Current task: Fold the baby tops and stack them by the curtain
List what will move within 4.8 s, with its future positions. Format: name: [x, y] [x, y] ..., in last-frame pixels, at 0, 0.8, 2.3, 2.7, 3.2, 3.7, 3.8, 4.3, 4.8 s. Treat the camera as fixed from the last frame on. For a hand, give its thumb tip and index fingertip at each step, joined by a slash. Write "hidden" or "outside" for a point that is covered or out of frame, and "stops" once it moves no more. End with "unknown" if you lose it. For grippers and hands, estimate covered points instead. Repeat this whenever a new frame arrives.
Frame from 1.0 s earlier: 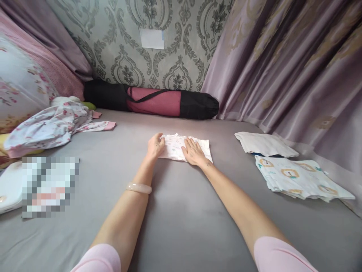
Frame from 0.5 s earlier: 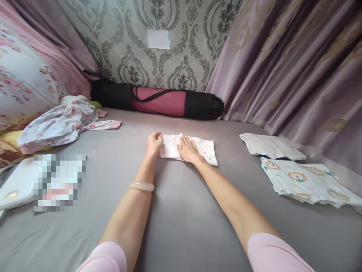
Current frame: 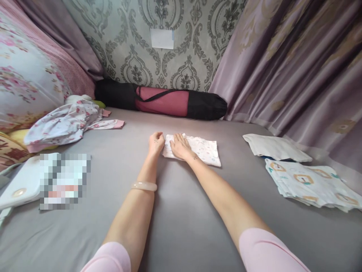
folded pale pink baby top with small print: [192, 150] [192, 150] [192, 150] [192, 150] [192, 150] [192, 149] [192, 148] [199, 144] [201, 135]
left hand: [162, 135]/[163, 133] [164, 134]/[165, 132] [190, 151]/[190, 144] [178, 142]/[176, 138] [171, 139]/[169, 134] [177, 139]/[175, 135] [179, 137]/[175, 131] [180, 131]/[175, 128] [177, 139]/[176, 136]
right hand: [173, 142]/[176, 135] [174, 140]/[178, 133] [196, 147]/[198, 140] [205, 146]/[210, 141] [214, 144]/[213, 142] [213, 144]/[211, 141] [213, 142]/[212, 140] [232, 139]/[229, 136] [231, 145]/[229, 141]

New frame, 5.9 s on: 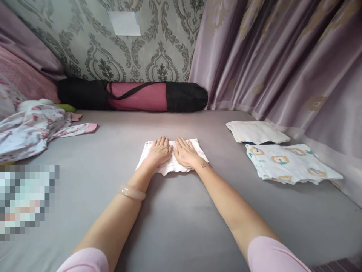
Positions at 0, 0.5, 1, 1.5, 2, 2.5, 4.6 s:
folded pale pink baby top with small print: [173, 156] [173, 156] [173, 156] [173, 156] [173, 156] [169, 159] [231, 138]
left hand: [171, 147]/[168, 139] [179, 153]/[175, 144] [165, 158]/[164, 148] [141, 158]/[143, 153] [135, 158]/[140, 153] [141, 159]/[140, 158] unknown
right hand: [174, 150]/[176, 141] [182, 145]/[187, 138] [183, 146]/[186, 139] [160, 152]/[165, 142] [142, 156]/[146, 144] [192, 138]/[189, 134] [265, 139]/[258, 133]

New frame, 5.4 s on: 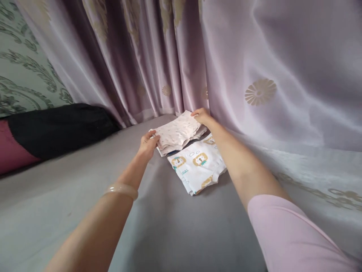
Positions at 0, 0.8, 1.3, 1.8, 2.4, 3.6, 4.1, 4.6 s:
folded pale pink baby top with small print: [178, 131] [170, 136] stops
left hand: [160, 136]/[157, 131] [85, 193]/[86, 183] [55, 210]/[55, 198] [38, 212]/[44, 205] outside unknown
right hand: [197, 119]/[192, 117] [180, 127]/[183, 122] [154, 132]/[157, 130] unknown

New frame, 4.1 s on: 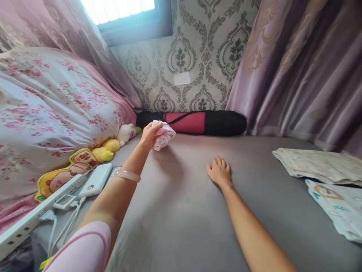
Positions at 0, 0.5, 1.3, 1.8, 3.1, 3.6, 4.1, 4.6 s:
heart-print baby top with pink collar and cuffs: [162, 134] [191, 148] [222, 167] [228, 179] [224, 181] [235, 178] [228, 173] [214, 160]
left hand: [164, 123]/[160, 124] [195, 136]/[194, 137] [202, 160]/[202, 157] [203, 161]/[206, 146] [209, 151]/[207, 158] [212, 163]/[210, 159] [197, 153]/[199, 153] [185, 149]/[183, 146]
right hand: [209, 165]/[213, 160] [203, 154]/[201, 147] [238, 135]/[233, 137] [232, 147]/[230, 150] [215, 152]/[218, 157] [237, 145]/[239, 150] [234, 146]/[235, 152] [243, 149]/[236, 149]

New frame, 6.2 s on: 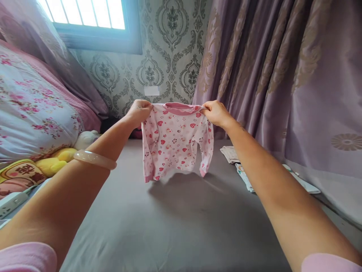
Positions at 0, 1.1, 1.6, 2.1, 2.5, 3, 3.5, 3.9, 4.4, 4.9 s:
heart-print baby top with pink collar and cuffs: [176, 140] [181, 130] [180, 139] [173, 203] [172, 205] [172, 191] [170, 190] [169, 188] [170, 179] [165, 177]
right hand: [197, 110]/[200, 113] [205, 98]/[206, 101] [225, 104]/[223, 99] [195, 147]/[199, 151] [190, 160]/[192, 162] [187, 153]/[189, 155] [182, 152]/[181, 152] [180, 150]/[181, 151] [207, 158]/[210, 163] [220, 166]/[217, 164]

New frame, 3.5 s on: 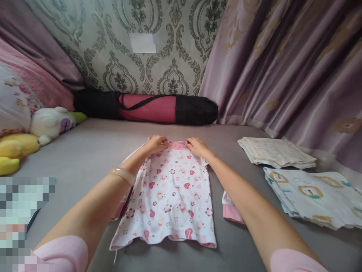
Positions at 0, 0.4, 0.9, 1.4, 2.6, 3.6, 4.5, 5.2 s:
heart-print baby top with pink collar and cuffs: [170, 190] [169, 186] [170, 180] [164, 176] [167, 177] [164, 176] stops
left hand: [168, 144]/[167, 143] [165, 139]/[165, 141] [174, 142]/[172, 142] [199, 153]/[200, 149] [207, 160]/[199, 147] [210, 160]/[201, 148] [211, 160]/[207, 151] [213, 160]/[209, 151]
right hand: [188, 144]/[185, 142] [185, 141]/[185, 141] [225, 159]/[230, 167] [243, 170]/[237, 165] [270, 158]/[269, 156] [272, 166]/[274, 160] [226, 157]/[222, 157] [225, 149]/[221, 147]

